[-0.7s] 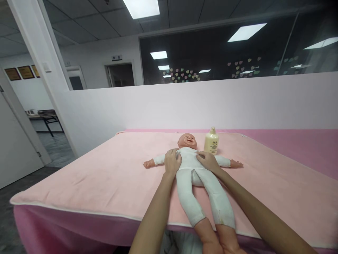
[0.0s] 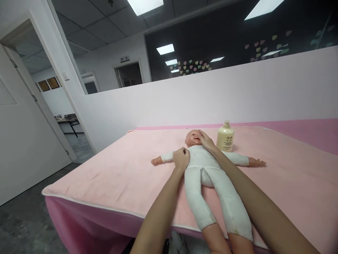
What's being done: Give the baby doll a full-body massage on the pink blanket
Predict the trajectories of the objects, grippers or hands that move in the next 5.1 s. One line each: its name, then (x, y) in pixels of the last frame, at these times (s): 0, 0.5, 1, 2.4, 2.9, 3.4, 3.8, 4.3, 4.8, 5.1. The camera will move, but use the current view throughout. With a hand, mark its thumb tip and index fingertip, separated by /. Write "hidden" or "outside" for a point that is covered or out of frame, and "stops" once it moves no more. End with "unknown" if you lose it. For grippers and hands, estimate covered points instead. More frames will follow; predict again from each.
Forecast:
left hand: (186, 150)/(189, 152) (195, 129)/(198, 128) (194, 133)/(196, 126) stops
right hand: (198, 134)/(197, 130) (197, 130)/(197, 131) (197, 132)/(194, 128) (200, 131)/(199, 129) (199, 132)/(198, 129) (200, 131)/(198, 128) (200, 143)/(201, 129) (204, 136)/(201, 131) (200, 139)/(201, 131) (202, 136)/(201, 131)

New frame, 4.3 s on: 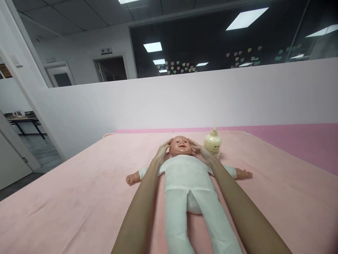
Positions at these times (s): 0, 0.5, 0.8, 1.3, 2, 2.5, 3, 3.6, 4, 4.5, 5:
left hand: (173, 145)/(173, 139) (179, 151)/(174, 138) (176, 146)/(174, 138) (180, 151)/(173, 138) (180, 150)/(173, 138) (141, 125)/(152, 121) (199, 132)/(217, 138) (194, 130)/(210, 139) (197, 180)/(198, 168) (171, 166)/(172, 158) (177, 179)/(190, 179)
right hand: (191, 146)/(187, 139) (186, 150)/(187, 139) (188, 147)/(187, 139) (185, 150)/(188, 139) (186, 150)/(188, 139) (188, 141)/(185, 142) (257, 101)/(250, 101) (214, 122)/(207, 123) (188, 124)/(182, 124) (178, 176)/(174, 178) (197, 164)/(191, 160)

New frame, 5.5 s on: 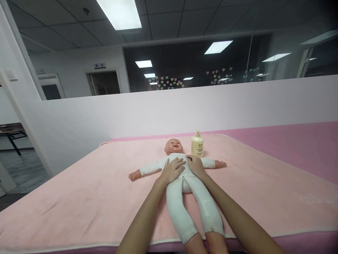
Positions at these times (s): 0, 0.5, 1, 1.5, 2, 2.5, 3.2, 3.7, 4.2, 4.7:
left hand: (184, 167)/(187, 163) (175, 161)/(172, 155) (171, 161)/(172, 155) (172, 161)/(172, 155) (180, 171)/(190, 173) (176, 162)/(174, 155) unknown
right hand: (190, 159)/(185, 156) (185, 163)/(178, 164) (177, 167)/(171, 167) (178, 161)/(184, 155) (187, 156)/(185, 161) (185, 156)/(184, 156) (173, 169)/(169, 169) (174, 163)/(181, 154) (181, 159)/(188, 156) (192, 159)/(199, 159)

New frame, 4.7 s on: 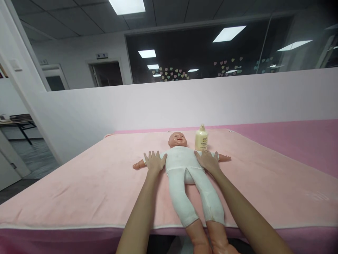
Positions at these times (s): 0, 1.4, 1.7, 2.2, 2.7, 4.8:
left hand: (166, 154)/(158, 152) (131, 151)/(130, 148) (162, 155)/(161, 152) (142, 152)/(137, 154) (155, 148)/(150, 146) (161, 154)/(156, 142)
right hand: (196, 152)/(202, 152) (226, 148)/(234, 149) (202, 152)/(203, 155) (220, 149)/(225, 151) (213, 148)/(218, 147) (205, 148)/(208, 136)

